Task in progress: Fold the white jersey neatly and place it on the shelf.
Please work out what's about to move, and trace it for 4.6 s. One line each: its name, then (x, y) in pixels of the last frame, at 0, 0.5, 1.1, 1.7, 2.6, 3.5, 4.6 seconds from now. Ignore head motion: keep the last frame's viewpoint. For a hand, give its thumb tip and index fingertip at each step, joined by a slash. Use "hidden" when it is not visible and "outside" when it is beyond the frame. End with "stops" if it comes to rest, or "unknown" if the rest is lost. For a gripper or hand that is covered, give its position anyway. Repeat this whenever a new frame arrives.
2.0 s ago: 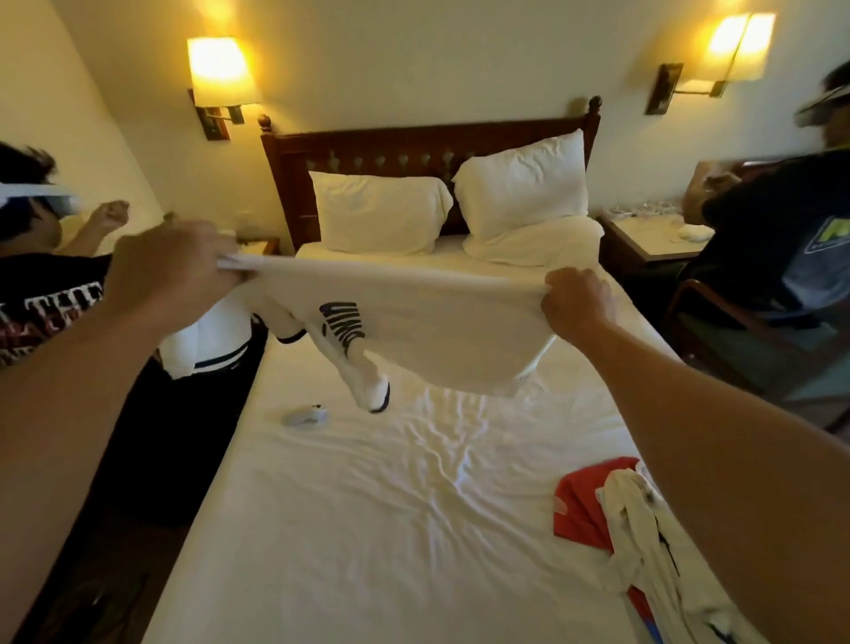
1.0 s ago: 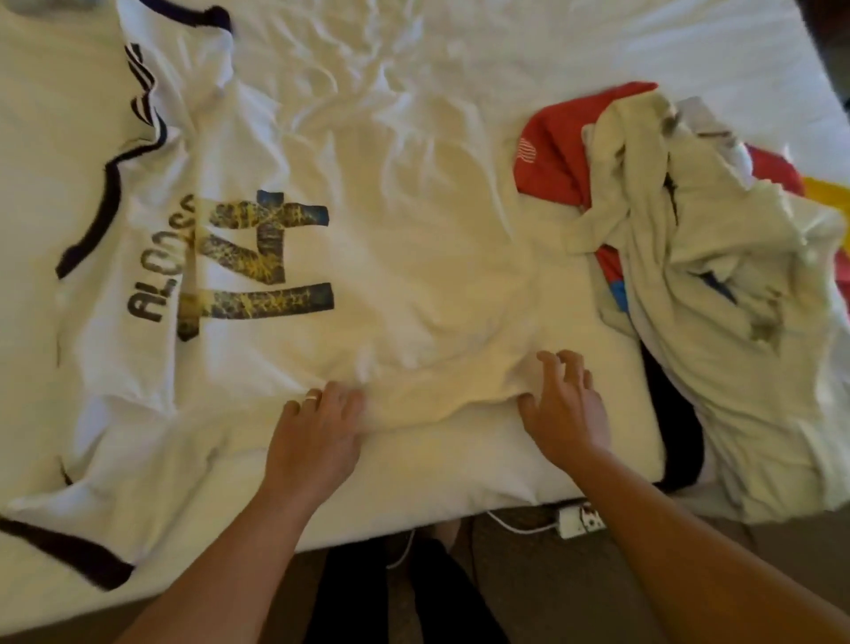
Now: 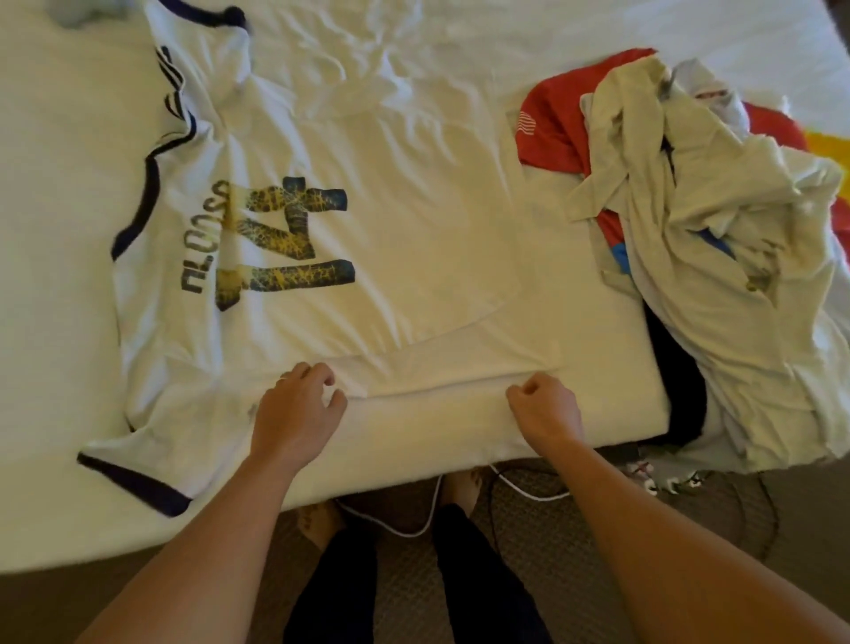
white jersey with navy trim: (325, 246) (284, 255) (228, 275) (237, 272) (198, 266) (210, 208) (225, 274)
left hand: (340, 387)/(333, 383) (140, 398)/(115, 403) (107, 466)/(115, 466) (85, 433)/(83, 460) (60, 282)/(50, 295) (66, 364)/(73, 380) (138, 486)/(113, 475)
right hand: (516, 391)/(521, 404) (213, 422)/(233, 436) (200, 472)/(217, 462) (221, 372)/(227, 383) (84, 151)/(84, 157) (106, 234)/(91, 217) (284, 443)/(294, 450)

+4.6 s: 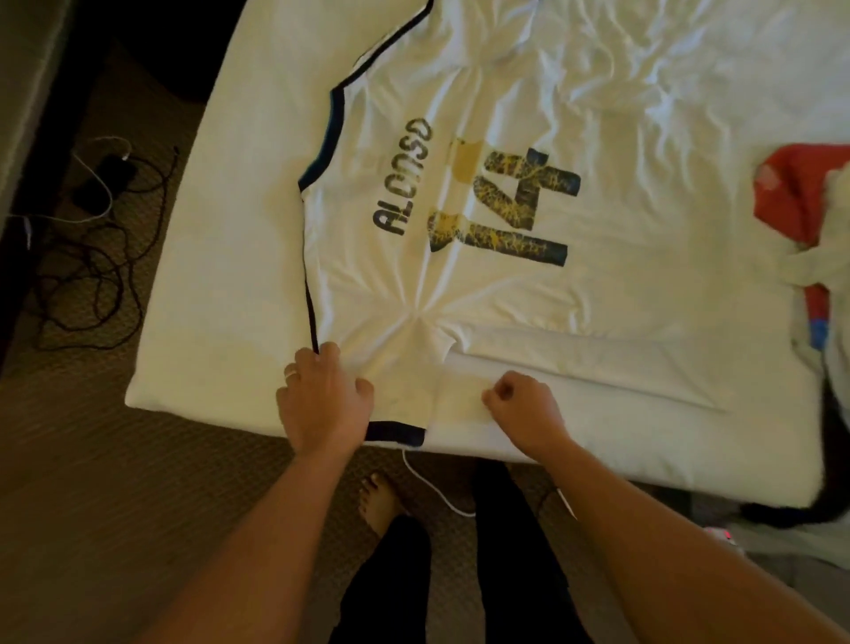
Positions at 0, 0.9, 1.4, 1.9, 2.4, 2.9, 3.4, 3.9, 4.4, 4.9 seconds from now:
white jersey with navy trim: (511, 219) (535, 212) (542, 208) (546, 207) (556, 201) (556, 214) (554, 219) (542, 216) (542, 206) (542, 183)
left hand: (356, 380)/(335, 361) (588, 322)/(577, 291) (645, 258)/(624, 228) (665, 245)/(647, 214) (624, 315)/(605, 277) (558, 385)/(537, 343) (467, 377)/(473, 354) (441, 358)/(450, 346) (446, 317)/(462, 329) (469, 208)/(485, 218)
right hand: (487, 391)/(495, 401) (671, 306)/(678, 275) (697, 184)/(707, 159) (709, 151)/(719, 130) (693, 309)/(710, 277) (719, 410)/(732, 384) (711, 431)/(704, 419) (710, 416)/(700, 403) (728, 375)/(715, 369) (725, 272)/(713, 272)

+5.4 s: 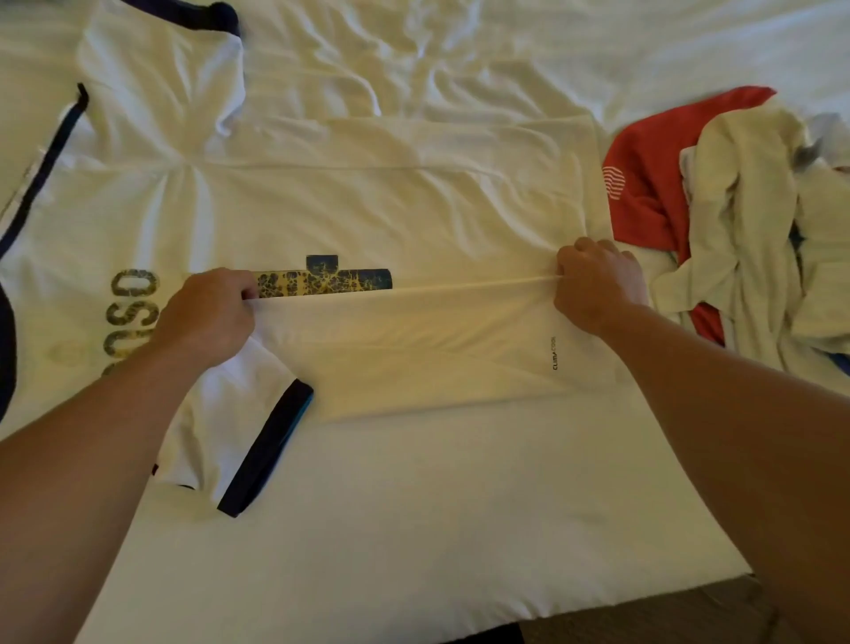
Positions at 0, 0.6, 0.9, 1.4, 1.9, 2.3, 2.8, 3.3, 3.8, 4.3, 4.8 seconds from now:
white jersey with navy trim: (305, 272) (317, 264) (330, 267) (301, 285) (286, 289) (272, 291) (248, 327) (220, 335) (229, 325) (230, 311) (193, 285)
left hand: (233, 301)/(251, 311) (385, 353)/(366, 299) (395, 358)/(372, 305) (293, 456)/(255, 403) (152, 383)/(167, 379) (38, 248)/(13, 222) (37, 344)/(29, 388) outside (53, 390)/(18, 372) (119, 377)/(60, 340) (97, 378)/(24, 335)
right hand: (573, 277)/(566, 271) (465, 333)/(472, 286) (533, 337)/(550, 290) (391, 368)/(397, 314) (320, 371)/(324, 316) (297, 348)/(316, 316) (123, 280)/(118, 251) (131, 277)/(130, 230) (133, 257)/(128, 223) (120, 207)/(108, 192) (204, 302)/(207, 304)

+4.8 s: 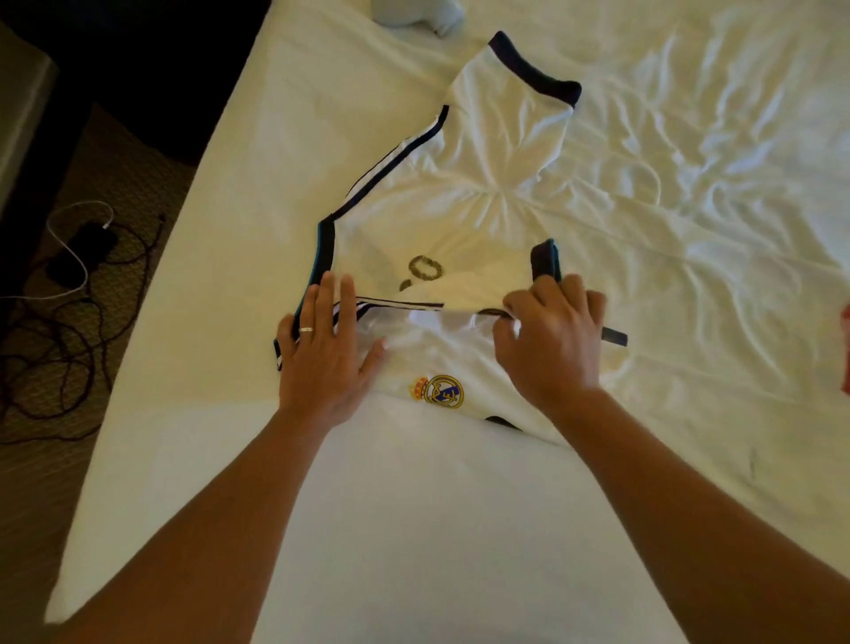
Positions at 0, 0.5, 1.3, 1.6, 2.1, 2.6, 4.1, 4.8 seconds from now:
white jersey with navy trim: (511, 299) (549, 334) (555, 328) (561, 325) (564, 323) (569, 326) (566, 412) (595, 431)
left hand: (379, 338)/(344, 283) (331, 355)/(346, 344) (374, 360)/(364, 359) (437, 387)/(431, 329) (461, 441)/(478, 381) (417, 418)/(474, 380) (555, 292)/(561, 272) (534, 309)/(538, 309)
right hand: (522, 317)/(524, 320) (536, 406)/(527, 390) (524, 409)/(527, 418) (490, 383)/(519, 334) (595, 465)/(608, 400) (752, 505)/(723, 465) (799, 362)/(783, 340) (835, 396)/(833, 394)

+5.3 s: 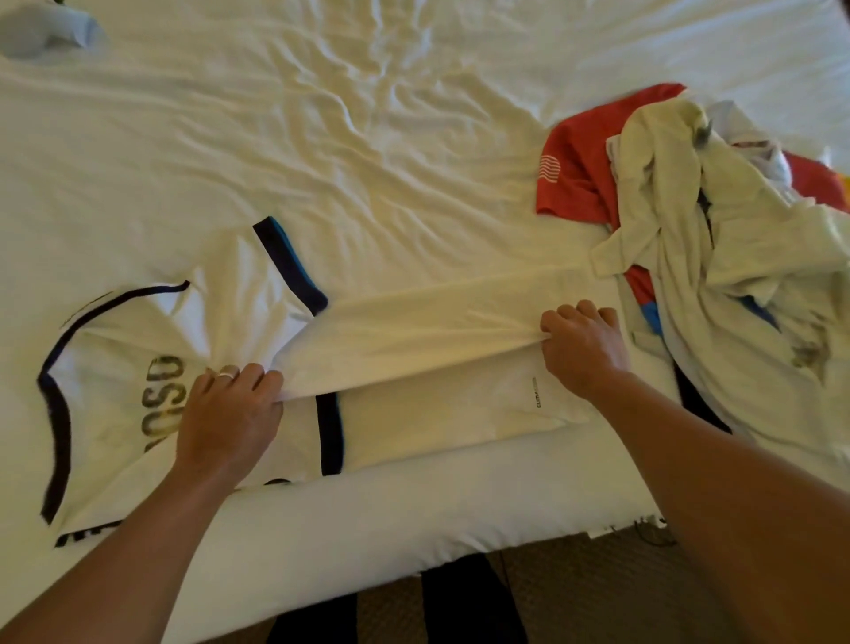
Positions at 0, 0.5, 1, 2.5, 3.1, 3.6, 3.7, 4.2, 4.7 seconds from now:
white jersey with navy trim: (325, 385) (329, 382) (338, 386) (220, 421) (268, 428) (257, 437) (252, 433) (260, 417) (257, 402)
left hand: (261, 394)/(258, 394) (291, 401)/(265, 413) (388, 367)/(364, 318) outside/(108, 424) (114, 517)/(118, 510) (54, 488)/(50, 505) (16, 437)/(20, 440) (56, 349)/(58, 348) (64, 338)/(63, 354)
right hand: (554, 334)/(547, 330) (549, 350)/(557, 364) (476, 336)/(485, 293) (105, 462)/(111, 454) (215, 481)/(222, 494) (171, 487)/(190, 494) (114, 485)/(139, 489) (99, 433)/(101, 449) (154, 345)/(155, 328)

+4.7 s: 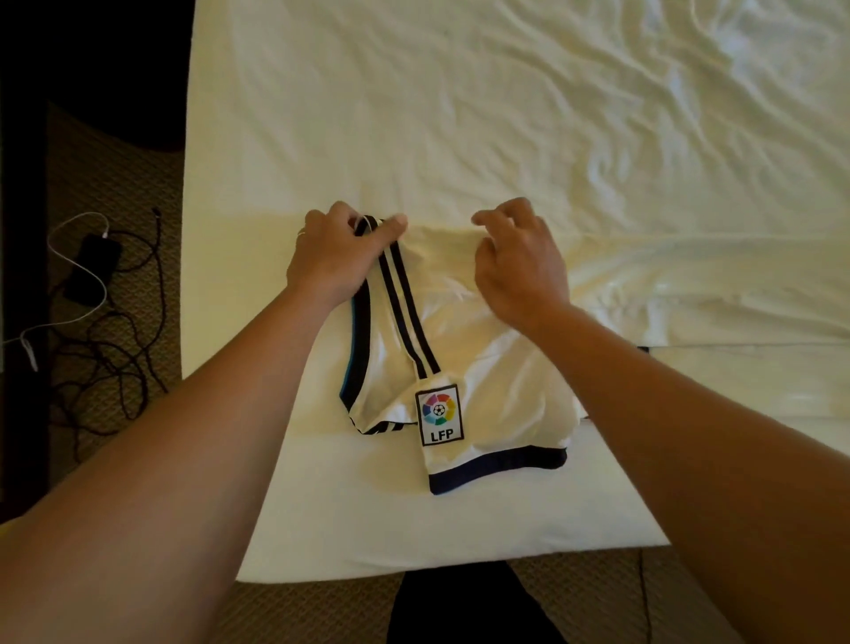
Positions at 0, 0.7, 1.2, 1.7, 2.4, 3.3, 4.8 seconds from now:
white jersey with navy trim: (611, 319) (619, 322) (628, 330) (652, 334) (630, 328) (630, 328) (717, 331)
left hand: (403, 212)/(366, 234) (422, 286)/(394, 222) (428, 284)/(400, 218) (421, 273)/(413, 280) (454, 231)/(423, 241) (526, 303)/(491, 231) outside
right hand: (489, 237)/(478, 220) (493, 327)/(508, 267) (416, 450)/(451, 428) (558, 365)/(562, 380) (622, 239)/(629, 223) (614, 292)/(618, 253) outside

